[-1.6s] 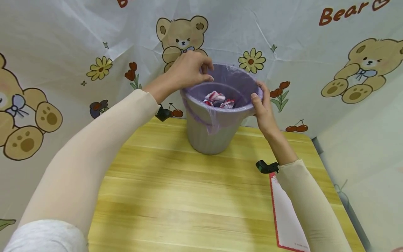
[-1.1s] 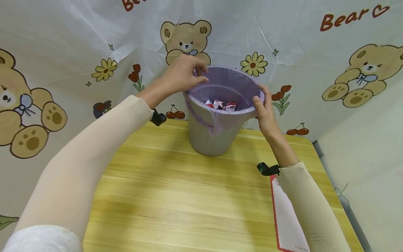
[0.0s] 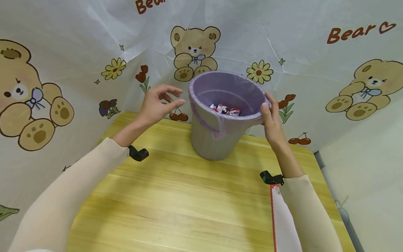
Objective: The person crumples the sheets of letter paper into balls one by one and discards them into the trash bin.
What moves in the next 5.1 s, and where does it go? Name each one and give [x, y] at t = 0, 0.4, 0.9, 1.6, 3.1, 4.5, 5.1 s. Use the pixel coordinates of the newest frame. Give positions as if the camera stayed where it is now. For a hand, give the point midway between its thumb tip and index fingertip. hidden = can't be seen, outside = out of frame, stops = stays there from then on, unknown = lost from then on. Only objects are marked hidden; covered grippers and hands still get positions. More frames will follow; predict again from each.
red-bordered sheet of letter paper: [285, 223] [285, 223] [285, 223] [285, 223] [260, 204] [220, 194] [220, 198]
left hand: [184, 97] [182, 111] [176, 136] [172, 162] [196, 195] [198, 204] [196, 208]
right hand: [270, 99] [276, 113] [284, 145] [308, 202] [262, 214] [229, 207] [230, 212]

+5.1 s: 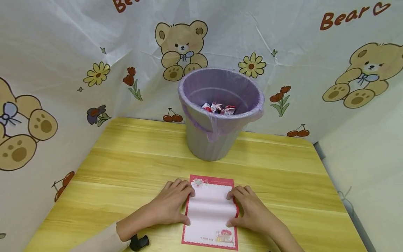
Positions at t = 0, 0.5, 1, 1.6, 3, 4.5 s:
red-bordered sheet of letter paper: [211, 211] [211, 205] [213, 200] [213, 200] [211, 204] [211, 196]
left hand: [195, 211] [193, 202] [192, 194] [195, 189] [203, 200] [214, 198]
right hand: [230, 213] [231, 211] [239, 199] [242, 194] [223, 201] [218, 199]

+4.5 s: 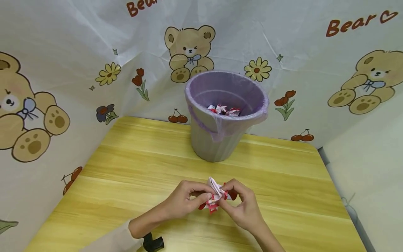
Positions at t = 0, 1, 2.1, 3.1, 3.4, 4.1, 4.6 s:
right hand: [221, 198] [229, 201] [224, 196] [220, 204] [221, 202] [222, 198] [222, 201]

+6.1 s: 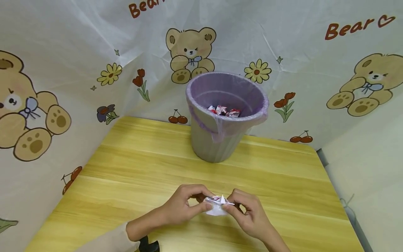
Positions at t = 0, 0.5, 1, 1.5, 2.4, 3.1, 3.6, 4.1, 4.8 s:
red-bordered sheet of letter paper: [217, 205] [215, 201] [214, 195] [218, 198] [211, 200] [212, 198] [211, 199] [210, 199] [208, 202]
left hand: [216, 205] [212, 206] [212, 200] [209, 202] [212, 205] [212, 203] [208, 202] [208, 202] [207, 205]
right hand: [228, 210] [225, 207] [223, 201] [227, 201] [218, 207] [218, 204] [228, 193] [247, 168] [266, 124]

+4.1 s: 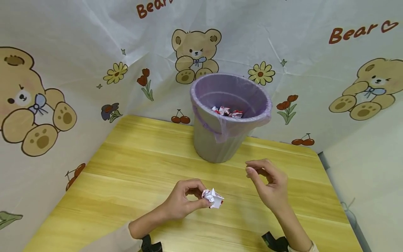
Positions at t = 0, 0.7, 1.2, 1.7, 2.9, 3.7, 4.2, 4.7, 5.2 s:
red-bordered sheet of letter paper: [213, 199] [211, 201] [210, 201] [209, 201] [201, 171] [200, 132] [203, 108] [213, 87] [210, 74]
left hand: [211, 202] [210, 204] [209, 205] [208, 205] [199, 176] [198, 137] [202, 113] [211, 91] [210, 77]
right hand: [251, 168] [270, 125] [274, 103] [268, 99] stops

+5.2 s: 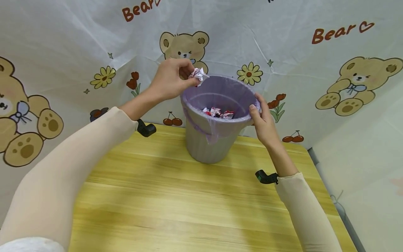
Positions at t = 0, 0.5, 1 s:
red-bordered sheet of letter paper: [199, 76] [208, 83] [210, 106]
left hand: [199, 79] [208, 85] [209, 82]

